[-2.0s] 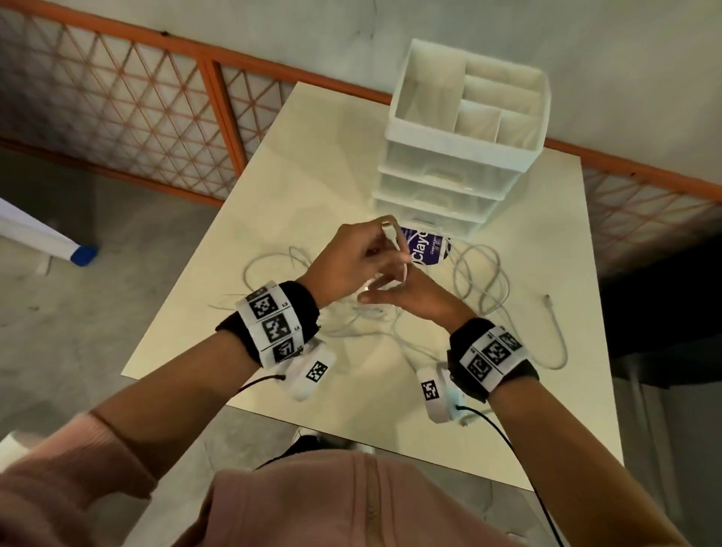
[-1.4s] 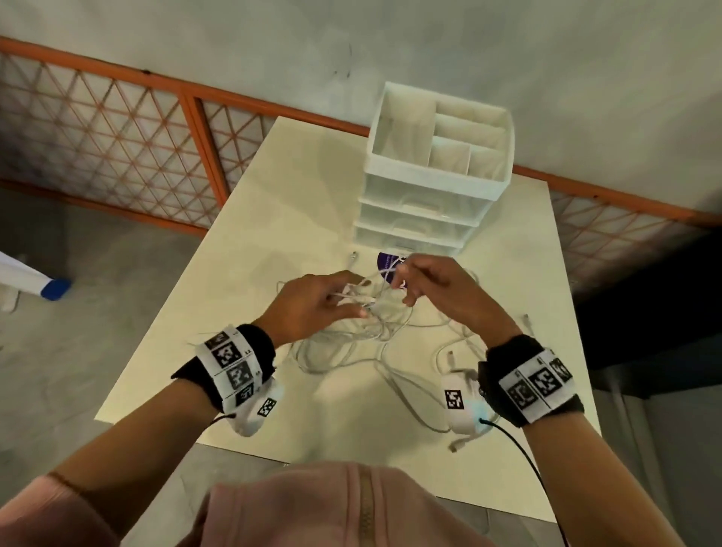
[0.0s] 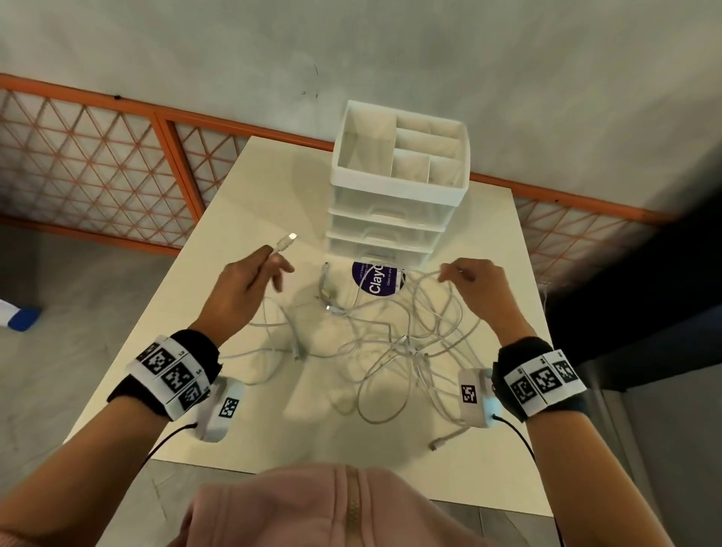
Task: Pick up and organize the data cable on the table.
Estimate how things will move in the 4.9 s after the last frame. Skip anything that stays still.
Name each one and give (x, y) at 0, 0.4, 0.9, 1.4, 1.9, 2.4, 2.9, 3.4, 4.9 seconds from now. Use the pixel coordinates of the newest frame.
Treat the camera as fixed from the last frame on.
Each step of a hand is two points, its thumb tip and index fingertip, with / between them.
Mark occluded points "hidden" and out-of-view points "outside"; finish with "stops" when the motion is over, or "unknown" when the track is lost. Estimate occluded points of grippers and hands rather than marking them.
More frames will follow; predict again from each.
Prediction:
bunch of white data cables: (378, 333) (371, 323) (367, 319) (362, 330) (335, 320) (349, 290) (331, 293) (351, 315) (375, 265)
left hand: (278, 253)/(294, 267) (338, 245)/(337, 268) (250, 250)/(253, 267) (280, 271)/(282, 277) (294, 267)/(290, 279) (339, 222)/(360, 244) (318, 182)/(331, 217) (336, 284)/(324, 264) (372, 232)/(370, 242)
right hand: (444, 265)/(440, 281) (386, 267)/(383, 284) (438, 253)/(428, 265) (445, 285)/(437, 273) (348, 320)/(340, 322) (354, 206)/(351, 200) (311, 314)/(307, 310) (376, 308)/(380, 319) (376, 240)/(379, 239)

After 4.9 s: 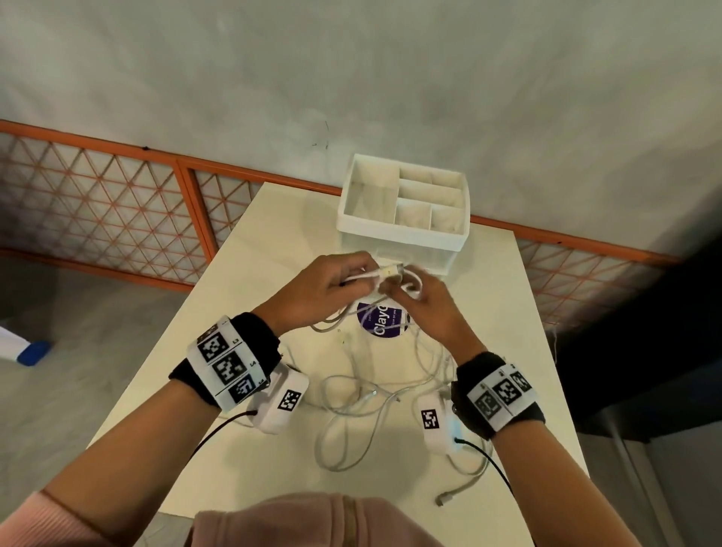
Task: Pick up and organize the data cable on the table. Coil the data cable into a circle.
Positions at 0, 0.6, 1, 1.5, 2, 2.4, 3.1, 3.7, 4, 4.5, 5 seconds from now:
bunch of white data cables: (378, 310) (387, 337) (399, 355) (372, 317) (392, 311) (364, 327) (377, 336) (305, 350) (304, 342) (343, 328) (351, 337)
left hand: (375, 280)/(373, 290) (303, 299)/(293, 276) (379, 318)/(376, 334) (314, 210)/(313, 234) (354, 230)/(347, 254) (256, 253)/(245, 256) (330, 260)/(321, 273) (281, 271)/(273, 260) (293, 282)/(284, 279) (350, 279)/(338, 284) (357, 273)/(361, 300)
right hand: (380, 285)/(382, 285) (414, 315)/(419, 339) (390, 308)/(389, 334) (430, 392)/(422, 392) (373, 304)/(375, 296) (419, 332)/(416, 347) (401, 342)/(407, 355) (344, 351)/(364, 360) (344, 390)/(348, 375) (366, 308)/(373, 295) (344, 330)/(369, 309)

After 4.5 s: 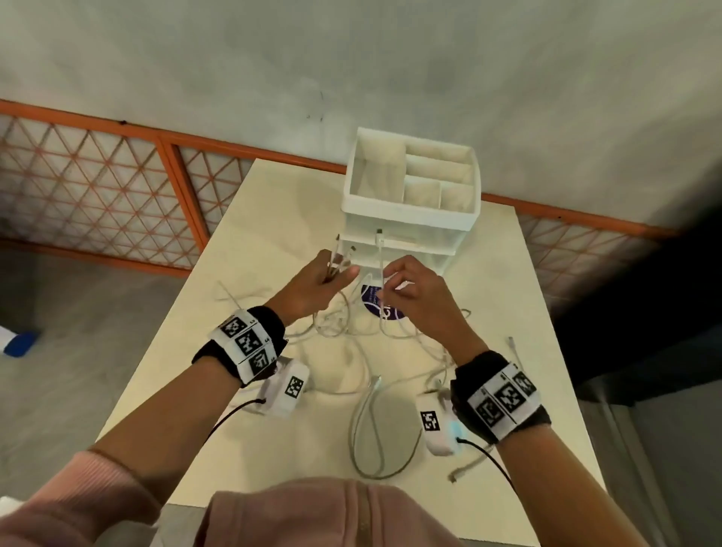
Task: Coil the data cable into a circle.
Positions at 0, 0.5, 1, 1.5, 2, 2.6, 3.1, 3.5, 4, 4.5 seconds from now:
bunch of white data cables: (355, 316) (366, 326) (364, 315) (404, 318) (406, 321) (417, 335) (422, 304) (408, 300) (415, 328) (420, 304)
left hand: (361, 265)/(347, 269) (370, 259)/(376, 287) (335, 213)/(330, 248) (380, 290)/(375, 304) (319, 251)/(320, 267) (402, 283)/(408, 251) (392, 229)/(399, 233) (333, 230)/(332, 253) (409, 292)/(415, 282) (391, 242)/(377, 268)
right hand: (378, 294)/(386, 281) (358, 318)/(383, 296) (388, 329)/(387, 332) (418, 282)/(441, 287) (452, 318)/(463, 329) (426, 272)/(428, 298) (424, 317)/(442, 329) (449, 285)/(440, 294) (414, 290)/(410, 305) (431, 341)/(435, 348)

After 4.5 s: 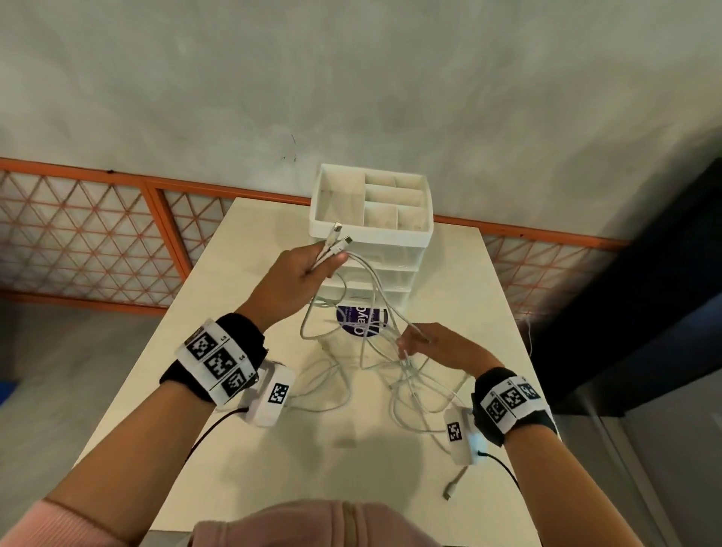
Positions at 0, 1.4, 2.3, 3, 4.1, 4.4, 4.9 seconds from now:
bunch of white data cables: (378, 310) (350, 286) (272, 317) (292, 337) (310, 327) (321, 331) (360, 288)
left hand: (342, 253)/(331, 276) (266, 251)/(258, 277) (196, 286)/(189, 302) (241, 304)/(230, 322) (296, 241)/(303, 273) (295, 264)/(275, 284) (305, 268)/(302, 288)
right hand: (396, 348)/(401, 355) (425, 310)/(419, 329) (332, 326)/(355, 317) (342, 354)/(339, 352) (290, 352)/(297, 346) (341, 339)/(351, 333) (353, 325)/(370, 333)

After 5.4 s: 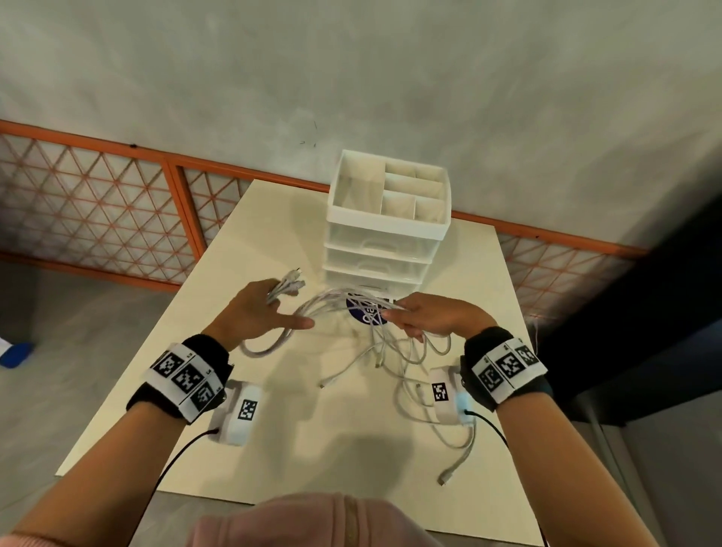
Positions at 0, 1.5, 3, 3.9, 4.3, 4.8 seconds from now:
bunch of white data cables: (344, 297) (357, 288) (353, 297) (325, 327) (340, 351) (344, 350)
left hand: (312, 319)/(297, 302) (312, 238)/(302, 247) (349, 309)/(358, 270) (290, 282)/(279, 289) (304, 330)/(293, 323) (296, 332)/(288, 326)
right hand: (378, 310)/(404, 326) (384, 317)/(384, 335) (355, 271)/(352, 303) (358, 390)/(362, 380) (425, 405)/(428, 397) (428, 416)/(427, 402)

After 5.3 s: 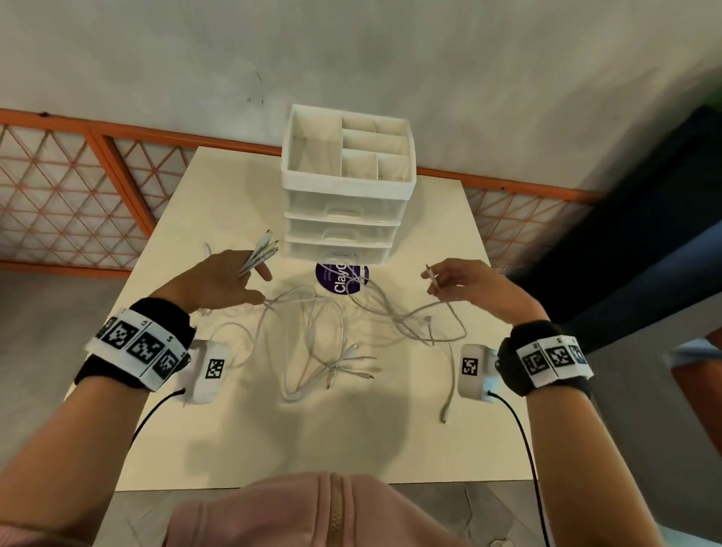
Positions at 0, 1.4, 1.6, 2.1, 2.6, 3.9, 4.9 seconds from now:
bunch of white data cables: (322, 316) (302, 291) (319, 304) (319, 309) (307, 301) (305, 329) (317, 334)
left hand: (265, 297)/(268, 279) (190, 166)/(206, 186) (319, 235)/(301, 237) (312, 243)/(296, 254) (249, 203)/(239, 211) (257, 268)/(238, 271) (307, 290)/(283, 295)
right hand: (439, 297)/(425, 281) (398, 289)/(400, 303) (360, 272)/(358, 287) (363, 283)/(368, 297) (410, 300)/(412, 306) (374, 360)/(376, 369) (400, 328)/(401, 328)

